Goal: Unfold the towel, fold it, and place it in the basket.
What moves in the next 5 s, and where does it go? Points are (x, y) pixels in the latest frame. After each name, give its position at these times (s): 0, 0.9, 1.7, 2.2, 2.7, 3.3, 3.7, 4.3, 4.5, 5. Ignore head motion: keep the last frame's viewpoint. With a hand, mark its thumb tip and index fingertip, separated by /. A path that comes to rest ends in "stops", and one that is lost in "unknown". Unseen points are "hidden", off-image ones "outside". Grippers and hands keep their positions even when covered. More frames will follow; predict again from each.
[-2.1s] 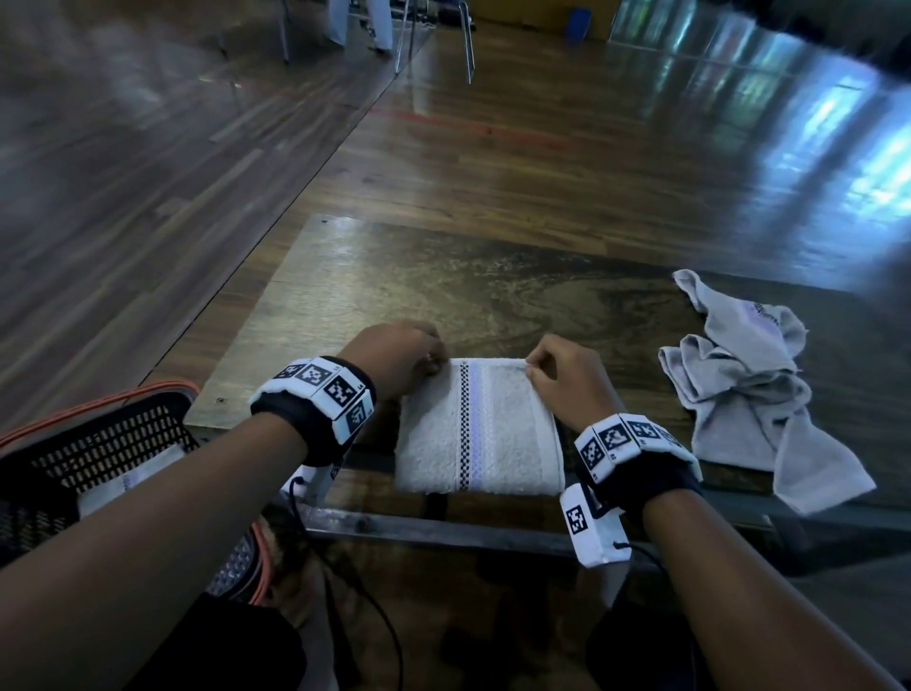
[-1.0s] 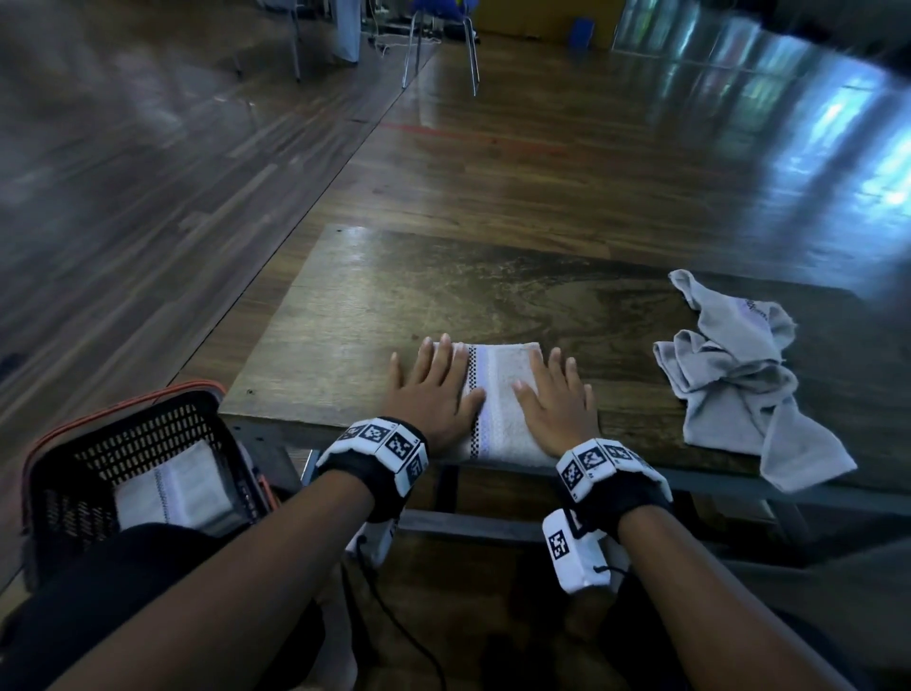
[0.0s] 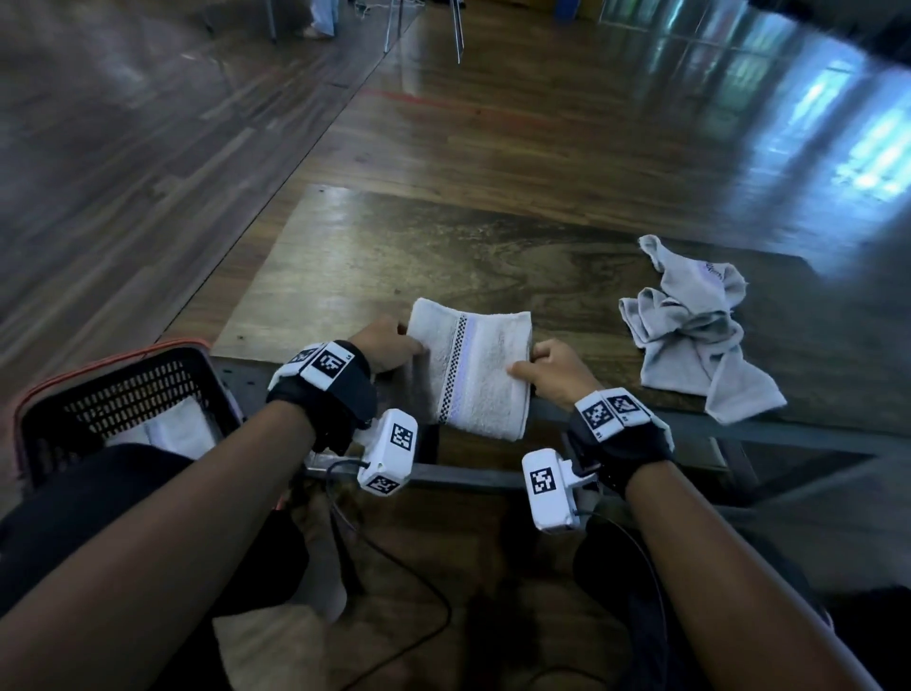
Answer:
white towel with checkered and lavender stripe: (468, 369) (223, 541) (150, 462) (163, 441) (158, 441) (168, 444) (157, 452) (157, 452) (157, 452) hidden
left hand: (428, 351)/(427, 352) (103, 586)/(115, 552) (91, 480)/(100, 480) (115, 459)/(114, 457) (126, 438)/(108, 425) (144, 450)/(118, 441) (39, 449)/(14, 477) (338, 129)/(307, 141) (560, 181)/(508, 182) (673, 360)/(666, 352)
right hand: (507, 366)/(510, 370) (283, 484)/(291, 467) (194, 424)/(195, 431) (194, 412)/(194, 416) (165, 418)/(165, 390) (178, 436)/(183, 405) (119, 463)/(155, 452) (515, 188)/(559, 193) (728, 243)/(739, 258) (740, 413)/(746, 384)

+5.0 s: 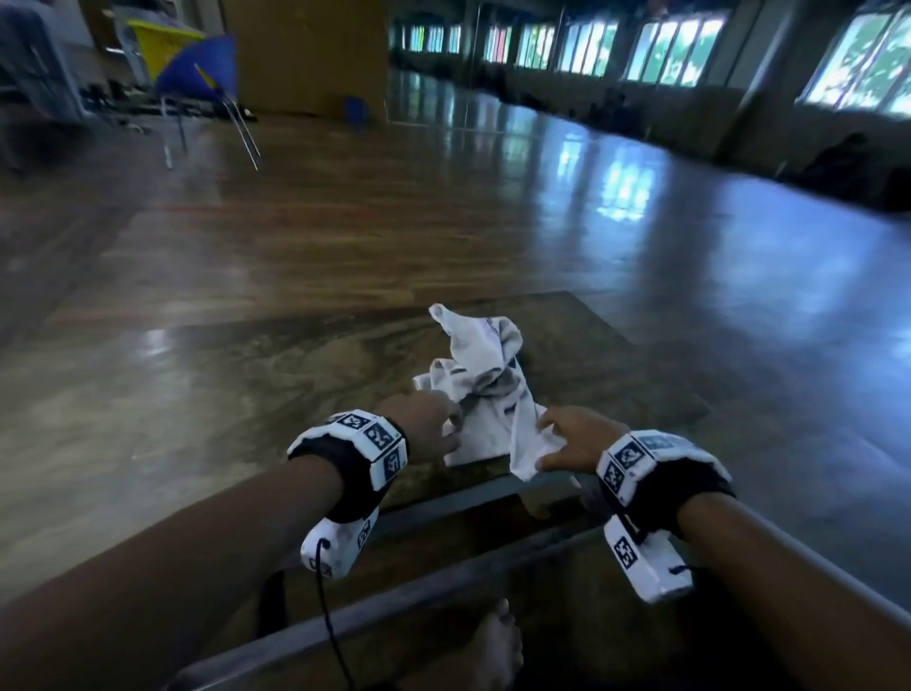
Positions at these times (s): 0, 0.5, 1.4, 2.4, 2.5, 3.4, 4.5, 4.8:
white towel with checkered and lavender stripe: (481, 389) (486, 390) (306, 241) outside outside hidden (12, 397) hidden
left hand: (458, 436)/(455, 426) (440, 436)/(440, 426) outside outside outside unknown
right hand: (536, 464)/(537, 429) (554, 415)/(573, 434) (520, 56)/(539, 75) (152, 165)/(151, 175) (113, 70)/(114, 87) outside (201, 89)/(236, 77) (267, 111)/(291, 110)

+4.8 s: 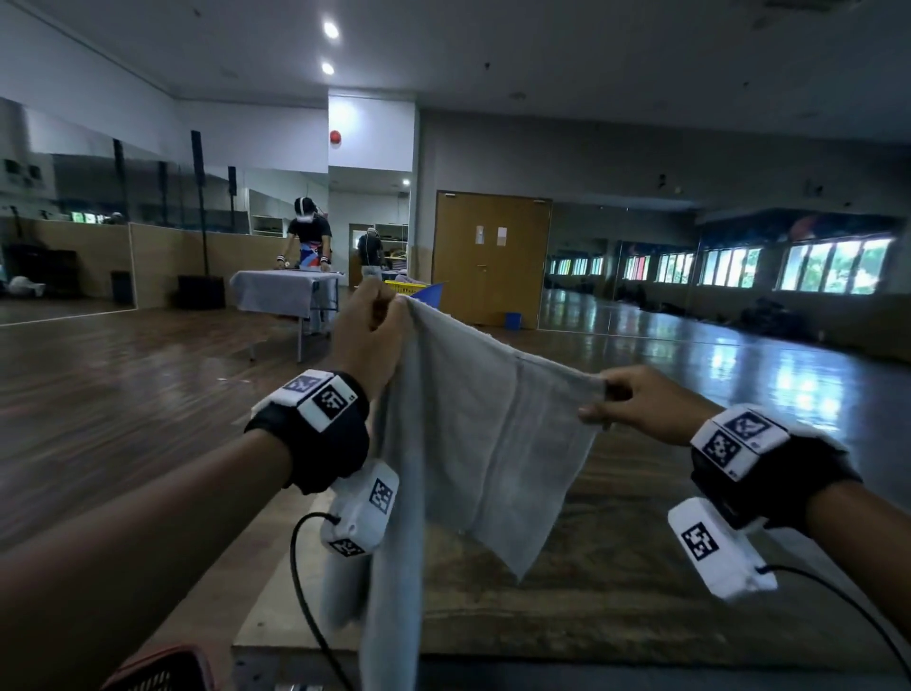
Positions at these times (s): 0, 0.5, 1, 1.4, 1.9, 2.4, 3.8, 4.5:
white towel with checkered and lavender stripe: (448, 442) (546, 546) (505, 549) (534, 534) (527, 480) (486, 455) (461, 570) (460, 570)
left hand: (398, 297)/(400, 309) (531, 417)/(520, 421) (498, 378)/(489, 407) (515, 335)/(512, 347) (406, 222)/(411, 236) (375, 278)/(369, 280) (378, 600)/(382, 601) (371, 613)/(373, 614)
right hand: (575, 412)/(580, 411) (526, 359)/(528, 358) (547, 409)/(551, 414) (537, 338)/(543, 340) (645, 352)/(650, 356) (610, 304)/(610, 300) (563, 615)/(557, 610) (571, 631)/(561, 616)

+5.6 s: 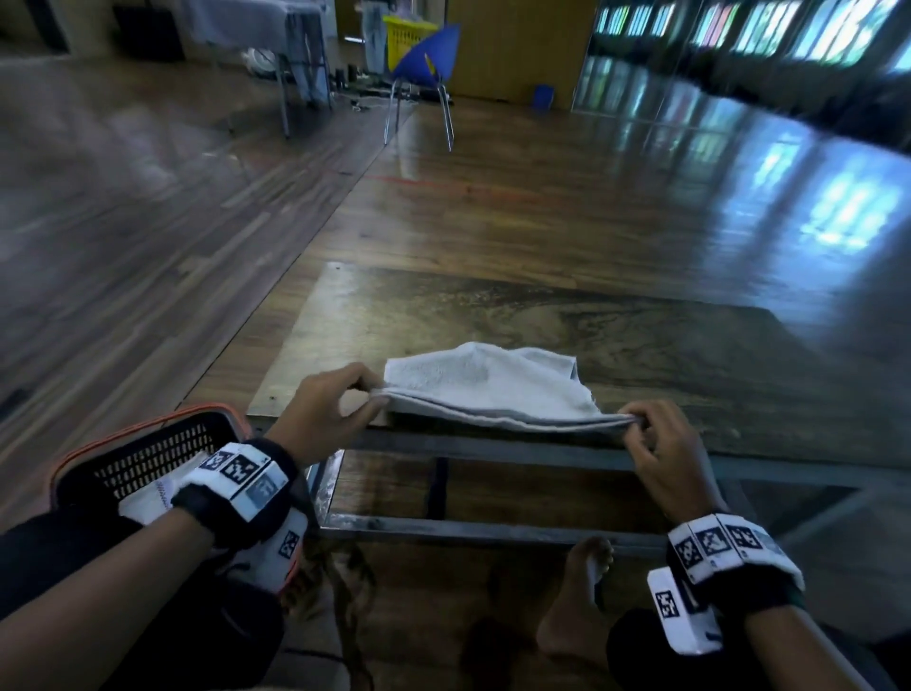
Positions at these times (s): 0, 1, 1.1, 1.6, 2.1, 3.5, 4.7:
white towel with checkered and lavender stripe: (492, 388) (491, 347) (486, 359) (478, 405) (483, 375) (484, 392) (459, 391)
left hand: (387, 398)/(382, 391) (376, 238)/(371, 235) (383, 258)/(378, 256) (377, 407)/(378, 405) (391, 369)/(389, 371) (383, 409)/(381, 396) (448, 390)/(446, 361)
right hand: (630, 427)/(621, 414) (646, 278)/(640, 268) (630, 295)/(621, 284) (582, 444)/(569, 434) (591, 393)/(584, 382) (597, 432)/(587, 416) (469, 392)/(472, 369)

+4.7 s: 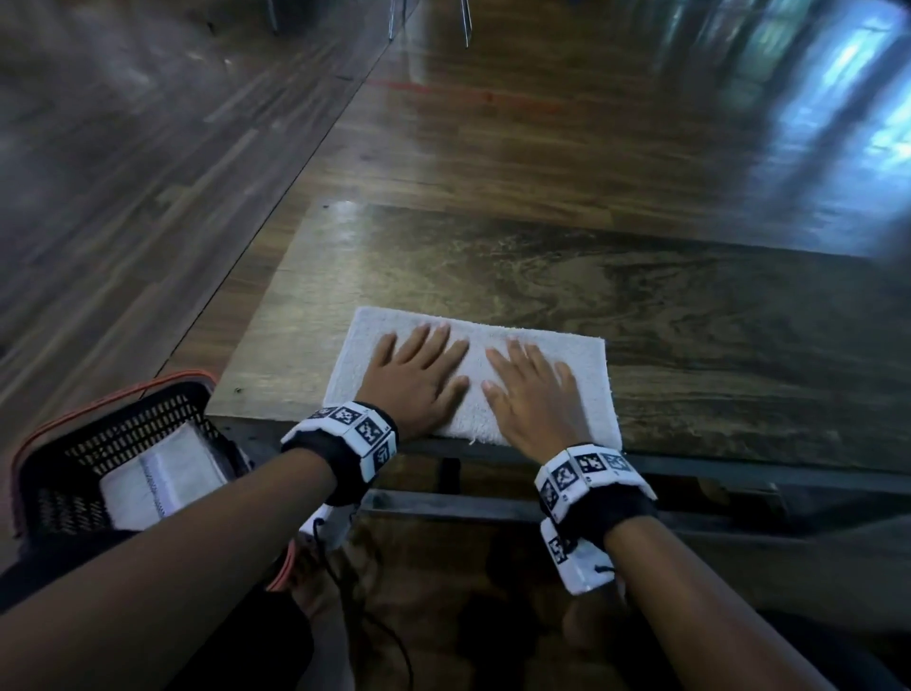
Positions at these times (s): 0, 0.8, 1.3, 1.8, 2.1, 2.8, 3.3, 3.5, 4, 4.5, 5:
white towel with checkered and lavender stripe: (477, 378) (471, 343) (478, 332) (540, 394) (555, 423) (512, 397) (505, 408) (506, 404) (508, 388) (501, 392) (499, 400)
left hand: (462, 379)/(460, 336) (479, 385)/(466, 365) (482, 460)/(491, 426) (566, 473)/(566, 454) (517, 419)/(513, 423) (448, 347)/(441, 347) (446, 339)/(449, 341) (447, 336)/(448, 338) (503, 383)/(495, 343) (438, 338)/(419, 365) (454, 370)/(433, 394)
right hand: (489, 382)/(493, 348) (568, 381)/(577, 359) (572, 381)/(581, 378) (689, 411)/(678, 383) (652, 397)/(644, 375) (544, 334)/(549, 330) (552, 357)/(556, 354) (553, 349)/(551, 346) (522, 373)/(534, 346) (570, 359)/(581, 372) (538, 387)/(567, 414)

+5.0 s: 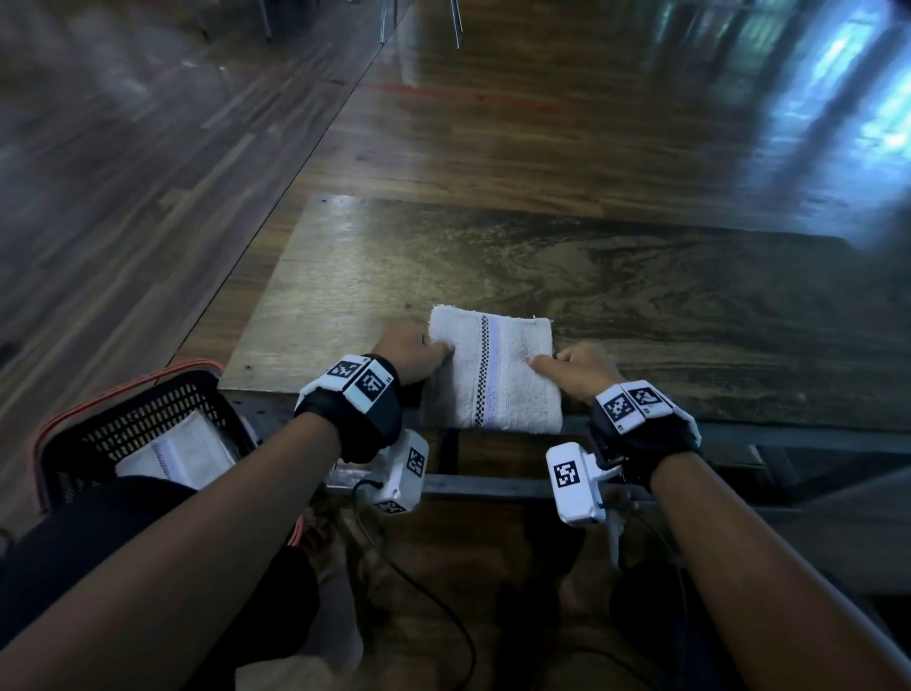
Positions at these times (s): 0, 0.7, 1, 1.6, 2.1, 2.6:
white towel with checkered and lavender stripe: (491, 370) (357, 593) (195, 606) (157, 466) (170, 463) (176, 463)
left hand: (448, 344)/(429, 364) (278, 624)/(282, 607) (97, 654)/(107, 625) (99, 497)/(111, 485) (122, 492)/(117, 480) (157, 465)/(140, 447)
right hand: (527, 359)/(554, 382) (424, 569)/(413, 537) (252, 544)/(254, 530) (189, 435)/(190, 432) (198, 431)/(206, 424) (184, 453)/(188, 422)

